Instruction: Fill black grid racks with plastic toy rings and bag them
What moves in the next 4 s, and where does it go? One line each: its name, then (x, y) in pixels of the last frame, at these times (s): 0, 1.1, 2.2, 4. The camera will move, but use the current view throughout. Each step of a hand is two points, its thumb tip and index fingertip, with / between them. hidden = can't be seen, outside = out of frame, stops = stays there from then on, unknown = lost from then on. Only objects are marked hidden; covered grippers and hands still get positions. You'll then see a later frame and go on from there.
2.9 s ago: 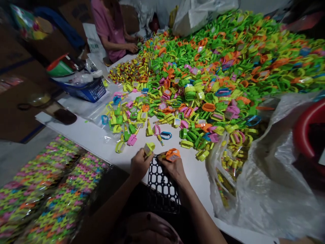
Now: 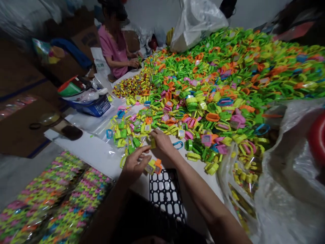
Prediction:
black grid rack: (167, 197) (161, 197) (165, 197) (155, 191)
yellow toy ring: (150, 166) hidden hidden (132, 165)
orange toy ring: (158, 165) (156, 160) hidden (140, 164)
pink toy ring: hidden hidden (171, 163) (153, 159)
yellow toy ring: (152, 142) (160, 156) (157, 164) (147, 160)
left hand: (150, 158)/(152, 149) (167, 167)/(165, 154) (167, 171)/(166, 161) (129, 141)/(134, 139)
right hand: (154, 141)/(150, 138) (159, 169)/(156, 166) (167, 172)/(167, 173) (166, 147)/(165, 144)

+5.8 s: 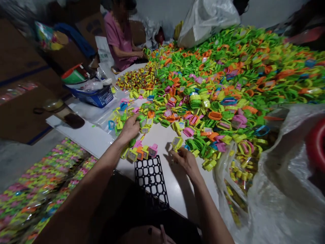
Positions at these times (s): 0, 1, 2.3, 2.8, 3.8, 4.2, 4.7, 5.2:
black grid rack: (151, 180) (151, 180) (151, 180) (151, 180) (156, 175) (153, 174) stops
yellow toy ring: (132, 155) (132, 155) (132, 155) (132, 155) (135, 153) (137, 145) (139, 147) (139, 147)
orange toy ring: (140, 153) (140, 153) (140, 153) (140, 153) (141, 150) (144, 146) stops
pink toy ring: (153, 150) (153, 150) (153, 150) (153, 150) (149, 145) (157, 146) stops
yellow toy ring: (146, 152) (146, 152) (146, 152) (146, 152) (147, 147) (151, 145) stops
yellow toy ring: (177, 143) hidden (156, 140) (157, 143) (156, 141) (164, 143) stops
green toy ring: (140, 119) (147, 139) (108, 124) (125, 148) (138, 166) (141, 157) stops
yellow toy ring: hidden hidden hidden (180, 128) (170, 172) (168, 179) stops
left hand: (139, 124)/(145, 117) (143, 140)/(146, 135) (117, 128)/(116, 123) (130, 153)/(128, 151) (142, 167)/(141, 165) (145, 160)/(143, 161) (139, 164)/(138, 169) (143, 160)/(140, 164)
right hand: (171, 152)/(174, 154) (161, 153)/(160, 147) (164, 145)/(162, 141) (172, 142)/(173, 144) (156, 173)/(158, 170) (155, 176)/(156, 173) stops

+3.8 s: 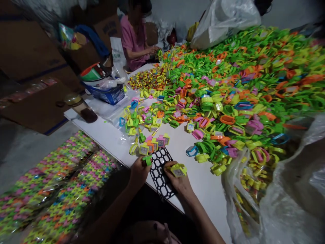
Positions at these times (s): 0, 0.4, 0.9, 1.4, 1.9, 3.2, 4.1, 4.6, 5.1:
black grid rack: (162, 172) (161, 171) (161, 171) (161, 169) (160, 177) (160, 178) (163, 180) (166, 174) (166, 173)
yellow toy ring: (144, 149) (147, 142) (148, 144) (148, 144) (146, 143) hidden (152, 146) (150, 146) (145, 147)
orange toy ring: (150, 146) (155, 143) (156, 144) (156, 143) (154, 142) (158, 144) (160, 145) (158, 144) (154, 144)
pink toy ring: (161, 141) (167, 142) (167, 143) (168, 142) (166, 143) (170, 145) (172, 145) (171, 145) (167, 144)
yellow toy ring: (155, 144) (160, 143) (160, 143) (160, 143) (160, 143) (164, 143) (166, 145) (164, 145) (159, 145)
yellow toy ring: (166, 139) (174, 141) (173, 143) (174, 141) (173, 141) (176, 143) (178, 145) (178, 145) (172, 144)
green toy ring: (147, 161) (150, 153) (150, 155) (151, 154) (151, 153) (152, 154) (154, 157) (152, 155) (149, 156)
yellow toy ring: (178, 170) (176, 177) (175, 178) (175, 178) (167, 158) (158, 154) (162, 157) (159, 155) (155, 156)
left hand: (151, 162)/(150, 161) (154, 156)/(151, 157) (148, 159)/(147, 164) (152, 156)/(149, 159) (147, 156)/(143, 143) (149, 142)/(152, 138) (149, 159)/(150, 161) stops
right hand: (165, 169)/(166, 167) (164, 172)/(164, 170) (162, 172)/(163, 170) (162, 172)/(163, 170) (158, 159)/(157, 156) (157, 159)/(156, 156) (158, 160)/(155, 158) (189, 136)/(185, 136) (191, 117)/(191, 115)

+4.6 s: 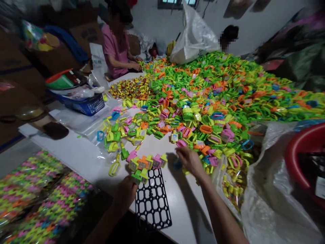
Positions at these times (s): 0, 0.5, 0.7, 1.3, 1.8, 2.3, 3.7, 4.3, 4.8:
yellow toy ring: (164, 160) (158, 160) (158, 157) (160, 156) (160, 156) (160, 157) (160, 156) stops
orange toy ring: hidden hidden hidden (176, 141) (171, 165) (172, 175) (153, 167) (154, 167) (156, 167)
yellow toy ring: hidden hidden hidden hidden hidden hidden (176, 140) (167, 155) (175, 171)
right hand: (174, 151)/(170, 151) (175, 130)/(175, 128) (175, 138)/(174, 137) (176, 145)/(177, 145) (171, 157)/(167, 154) (166, 178)/(165, 181) (171, 155)/(166, 152) (173, 152)/(169, 151) (161, 177)/(160, 179)

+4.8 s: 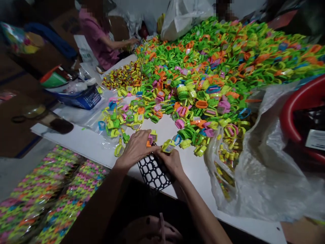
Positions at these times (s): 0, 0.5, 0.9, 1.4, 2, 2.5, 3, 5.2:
black grid rack: (154, 169) (150, 171) (150, 169) (150, 171) (152, 171) (152, 171) (153, 169) (153, 163)
orange toy ring: (149, 143) hidden hidden hidden (141, 147) hidden hidden hidden
yellow toy ring: (168, 146) (151, 142) (150, 143) (150, 144) (148, 147) hidden hidden hidden
green toy ring: hidden hidden hidden (159, 135) (162, 131) (166, 126) hidden hidden
left hand: (158, 147)/(151, 132) (157, 144)/(153, 127) (158, 144)/(155, 139) (158, 147)/(156, 140) (164, 125)/(172, 107) (175, 132)/(171, 121) (153, 150)/(155, 146) (104, 129)/(104, 126)
right hand: (157, 153)/(156, 155) (150, 152)/(146, 149) (171, 114)/(167, 114) (164, 132)/(163, 133) (167, 119)/(167, 117) (166, 137)/(166, 133) unknown

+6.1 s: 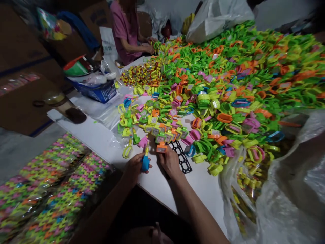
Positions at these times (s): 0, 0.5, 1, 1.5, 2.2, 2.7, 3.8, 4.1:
black grid rack: (175, 153) (175, 157) (173, 158) (174, 160) (172, 168) (170, 162) (174, 161) (174, 161)
blue toy ring: (146, 163) (158, 192) (185, 148) (172, 145) (177, 151) (175, 147) (175, 142) (175, 142)
yellow toy ring: (127, 151) (127, 151) (127, 151) (127, 151) (127, 151) hidden (134, 161) (197, 161)
green toy ring: hidden hidden hidden hidden hidden hidden (143, 122) (140, 143)
left hand: (148, 161)/(148, 156) (160, 182)/(159, 181) (167, 147)/(168, 140) (168, 149)/(172, 139) (180, 158)/(179, 142) (144, 150)/(141, 144) (135, 133)/(141, 132) (149, 150)/(147, 149)
right hand: (160, 151)/(158, 151) (169, 177)/(160, 169) (170, 150)/(169, 151) (168, 151)/(164, 147) (167, 159)/(163, 155) (171, 155)/(172, 155) (149, 163)/(147, 163) (180, 165)/(178, 163)

